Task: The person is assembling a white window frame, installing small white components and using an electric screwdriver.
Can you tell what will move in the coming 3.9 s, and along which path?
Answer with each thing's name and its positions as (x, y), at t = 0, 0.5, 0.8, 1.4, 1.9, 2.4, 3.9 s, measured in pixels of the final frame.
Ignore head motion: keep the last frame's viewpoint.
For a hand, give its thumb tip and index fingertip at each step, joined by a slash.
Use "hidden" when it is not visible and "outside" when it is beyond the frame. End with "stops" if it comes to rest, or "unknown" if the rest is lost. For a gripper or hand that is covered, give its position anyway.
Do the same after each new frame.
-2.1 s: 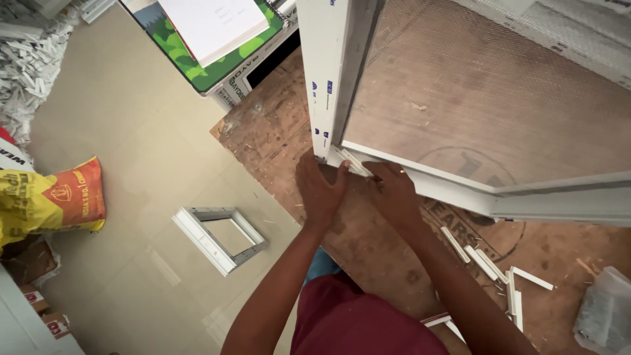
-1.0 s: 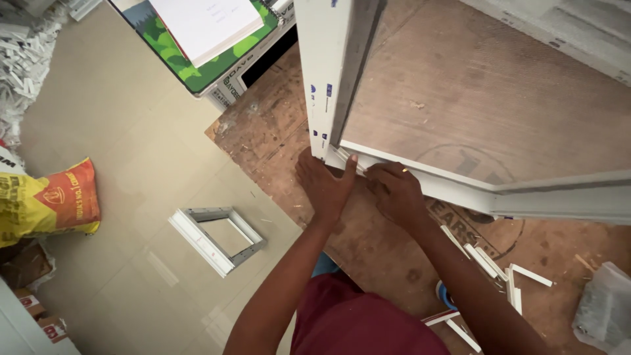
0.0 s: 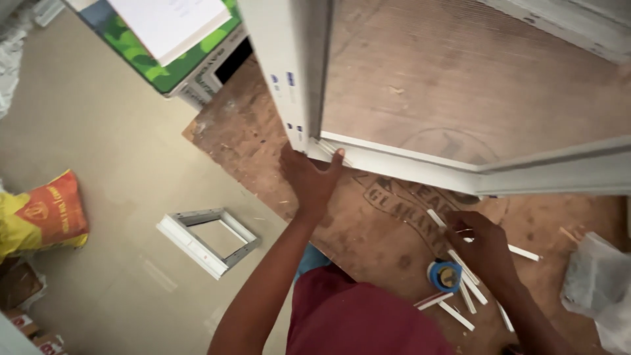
small white plastic strip: (439, 221) (401, 194) (352, 162) (343, 157) stops
right hand: (445, 228)/(449, 212) (406, 206)/(408, 189) (366, 173)/(366, 162) (365, 173)/(355, 157) (356, 171)/(351, 154) (364, 177)/(360, 162) (407, 206)/(407, 190)

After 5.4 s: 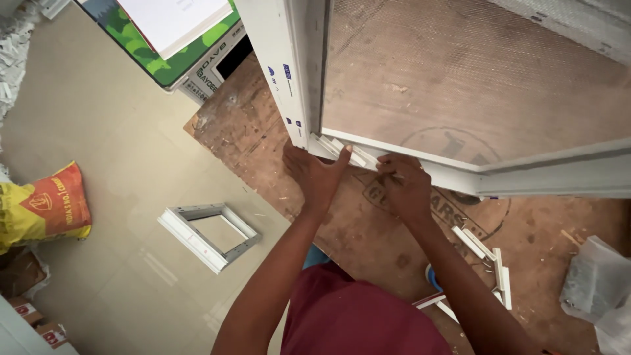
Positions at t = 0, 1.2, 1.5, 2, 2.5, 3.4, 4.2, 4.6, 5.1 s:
small white plastic strip: (366, 156) (360, 158) (356, 156) (359, 159) (361, 161) (355, 164) (361, 165) stops
left hand: (348, 149)/(293, 138) (354, 149)/(283, 140) (356, 152)/(287, 138) (356, 153)/(284, 140) (358, 156)/(287, 141) (353, 161)/(289, 139) stops
right hand: (382, 173)/(381, 165) (379, 177)/(373, 168) (379, 178)/(373, 168) (377, 178)/(374, 164) (374, 181)/(375, 168) (502, 278)/(504, 267) (579, 332)/(591, 311) (582, 334)/(586, 319) (573, 337)/(575, 320)

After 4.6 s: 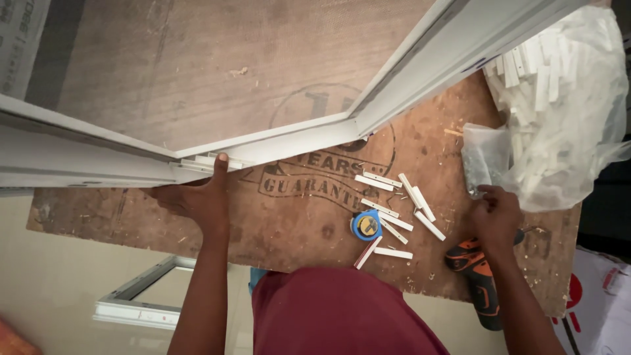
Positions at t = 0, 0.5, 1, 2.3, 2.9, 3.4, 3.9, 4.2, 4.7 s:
orange and black electric screwdriver: (471, 262) (471, 262) (471, 262) (471, 262) (471, 264) (416, 282) (117, 292) (104, 242) (99, 233)
small white plastic strip: (201, 164) (203, 164) (203, 160) (204, 159) (195, 167) (187, 174) (185, 174) stops
small white plastic strip: (211, 161) (213, 161) (213, 157) (213, 157) (204, 164) (196, 170) stops
small white plastic strip: (234, 163) (234, 162) (235, 159) (234, 159) (225, 164) (216, 168) stops
left hand: (226, 161)/(140, 183) (227, 162)/(143, 177) (227, 159)/(142, 178) (224, 160)/(149, 176) (214, 169)/(132, 197) (205, 167)/(117, 200) (203, 168)/(112, 200) stops
right hand: (484, 201)/(483, 187) (477, 210)/(473, 195) (473, 215)/(472, 205) (555, 224)/(554, 218) (469, 284)/(498, 241) (446, 279)/(485, 256) (263, 237)/(262, 197) (218, 215)/(239, 179) (208, 210)/(230, 178)

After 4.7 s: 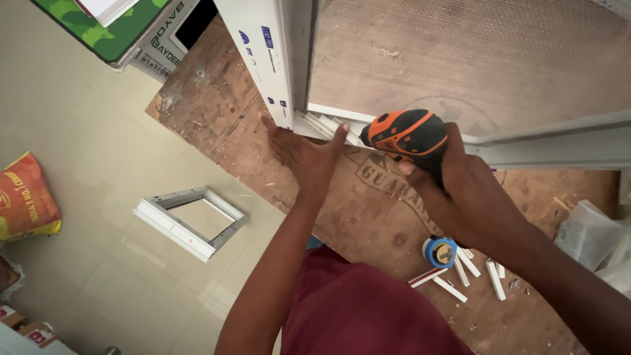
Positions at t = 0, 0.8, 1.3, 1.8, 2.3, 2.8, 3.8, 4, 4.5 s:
orange and black electric screwdriver: (410, 138) (403, 136) (407, 133) (401, 131) (396, 136) (398, 145) (621, 273) outside outside
left hand: (346, 128)/(264, 118) (345, 128)/(262, 117) (346, 130)/(264, 120) (346, 128)/(264, 117) (345, 127)/(262, 115) (346, 126)/(264, 114) (372, 166)/(330, 145) (445, 198)/(461, 183) (469, 201)/(471, 195)
right hand: (403, 166)/(429, 148) (396, 167)/(422, 144) (396, 161)/(423, 136) (395, 161)/(419, 136) (388, 166)/(412, 137) (396, 177)/(417, 138) (599, 293)/(599, 274) (607, 309)/(611, 289) (606, 316)/(610, 289)

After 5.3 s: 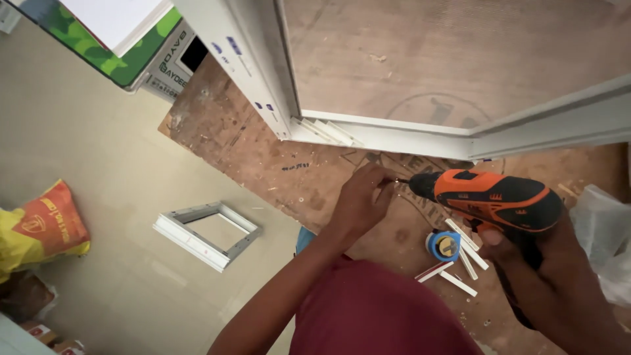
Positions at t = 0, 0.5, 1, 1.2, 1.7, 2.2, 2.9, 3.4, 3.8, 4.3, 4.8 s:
orange and black electric screwdriver: (493, 200) (462, 182) (372, 131) (370, 126) (366, 119) (360, 116) (350, 113) (347, 114) (356, 113) (542, 214) (542, 175)
small metal screw: (396, 180) (376, 173) (327, 132) (326, 129) hidden hidden hidden hidden hidden hidden hidden
left hand: (393, 187)/(393, 176) (377, 180)/(381, 170) (339, 139)/(333, 127) (342, 140)/(332, 124) (343, 141)/(332, 124) (343, 141)/(329, 125) (347, 142)/(319, 121) (346, 142)/(316, 120) (346, 142)/(314, 120) (328, 168)/(308, 149) (343, 156)/(328, 138)
right hand: (490, 230)/(495, 200) (463, 215)/(460, 187) (370, 160)/(397, 139) (367, 154)/(393, 135) (365, 149)/(388, 129) (359, 146)/(389, 122) (353, 145)/(384, 110) (348, 145)/(377, 112) (361, 141)/(387, 110) (535, 239)/(561, 226) (537, 201)/(558, 187)

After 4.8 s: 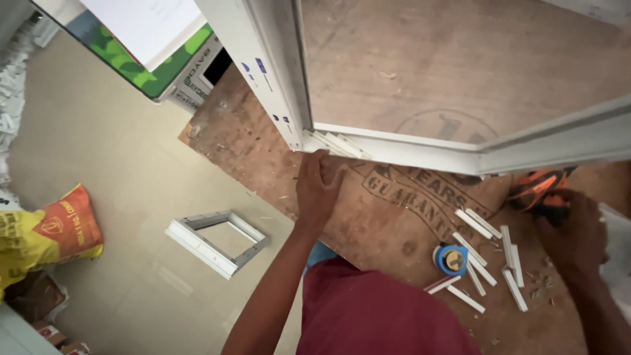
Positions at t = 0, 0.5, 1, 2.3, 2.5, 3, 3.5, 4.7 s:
small white plastic strip: (328, 143) (328, 143) (310, 142) (357, 174) (361, 174) (387, 174) (377, 147) (379, 149)
small white plastic strip: (341, 145) (341, 145) (334, 148) (361, 145) (363, 147) (358, 145) (356, 142) (353, 142)
left hand: (343, 169)/(328, 152) (340, 163)/(332, 148) (337, 160)/(340, 149) (352, 186)/(354, 176) (355, 183)/(359, 167) (377, 181)/(376, 168) (366, 183)/(373, 153) (366, 162)/(372, 149)
right hand: (538, 216)/(560, 201) (395, 189)/(399, 171) (351, 163)/(350, 149) (378, 166)/(377, 157) (377, 169)/(378, 151) (403, 183)/(401, 173) (394, 164)/(392, 155) (392, 165)/(388, 152)

